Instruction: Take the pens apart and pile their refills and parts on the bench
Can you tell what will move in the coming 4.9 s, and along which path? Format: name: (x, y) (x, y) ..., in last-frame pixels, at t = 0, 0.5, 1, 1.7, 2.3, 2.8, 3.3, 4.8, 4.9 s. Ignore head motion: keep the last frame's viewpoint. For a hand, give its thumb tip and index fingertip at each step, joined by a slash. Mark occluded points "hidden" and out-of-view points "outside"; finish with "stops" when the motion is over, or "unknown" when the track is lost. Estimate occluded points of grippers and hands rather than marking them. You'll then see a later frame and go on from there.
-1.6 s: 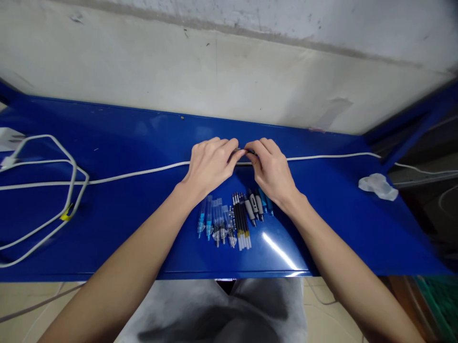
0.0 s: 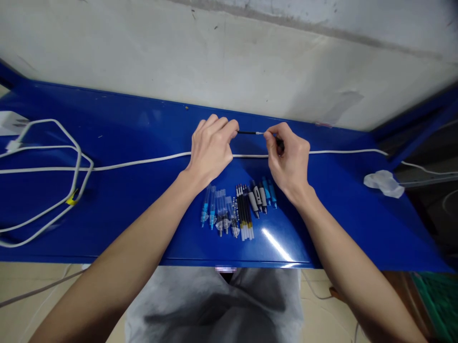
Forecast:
black pen grip section: (281, 146) (279, 146) (272, 150) (277, 150) (258, 190) (253, 196) (282, 166) (272, 165) (271, 166)
black ink refill: (247, 132) (247, 135) (247, 141) (243, 138) (243, 137) (243, 136) (242, 137) (253, 186) (252, 186)
small metal pen spring: (262, 132) (261, 136) (254, 141) (252, 146) (235, 198) (234, 206) hidden hidden hidden
left hand: (232, 131)/(235, 139) (239, 131)/(240, 138) (248, 138)/(240, 145) (236, 135)/(234, 145) (234, 134)/(234, 145) (233, 134)/(233, 144) (235, 133)/(234, 144) (236, 129)/(247, 126) (236, 129)/(247, 126)
right hand: (268, 134)/(266, 142) (265, 132)/(269, 150) (257, 138)/(260, 152) (253, 142)/(252, 147) (236, 194)/(234, 200) (239, 198)/(238, 211) (268, 165)/(264, 158) (247, 163)/(250, 175) (248, 162)/(251, 175)

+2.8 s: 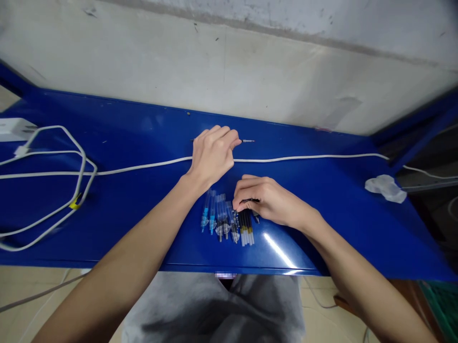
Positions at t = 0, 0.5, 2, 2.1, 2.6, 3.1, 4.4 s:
black pen grip section: (253, 201) (282, 171) (271, 170) (270, 171) (260, 182) (257, 189) hidden
black ink refill: (243, 141) (242, 142) (253, 191) (252, 191) (248, 212) stops
left hand: (233, 139)/(234, 149) (235, 138)/(234, 149) (236, 135)/(247, 131) (236, 135)/(246, 131) (236, 135)/(246, 133) (236, 134)/(246, 133) (210, 158)/(212, 159)
right hand: (239, 203)/(238, 216) (268, 170)/(264, 163) (247, 168)/(250, 180) (248, 167)/(251, 179) (239, 190)/(241, 188) (244, 198)/(241, 195) (264, 159)/(258, 161)

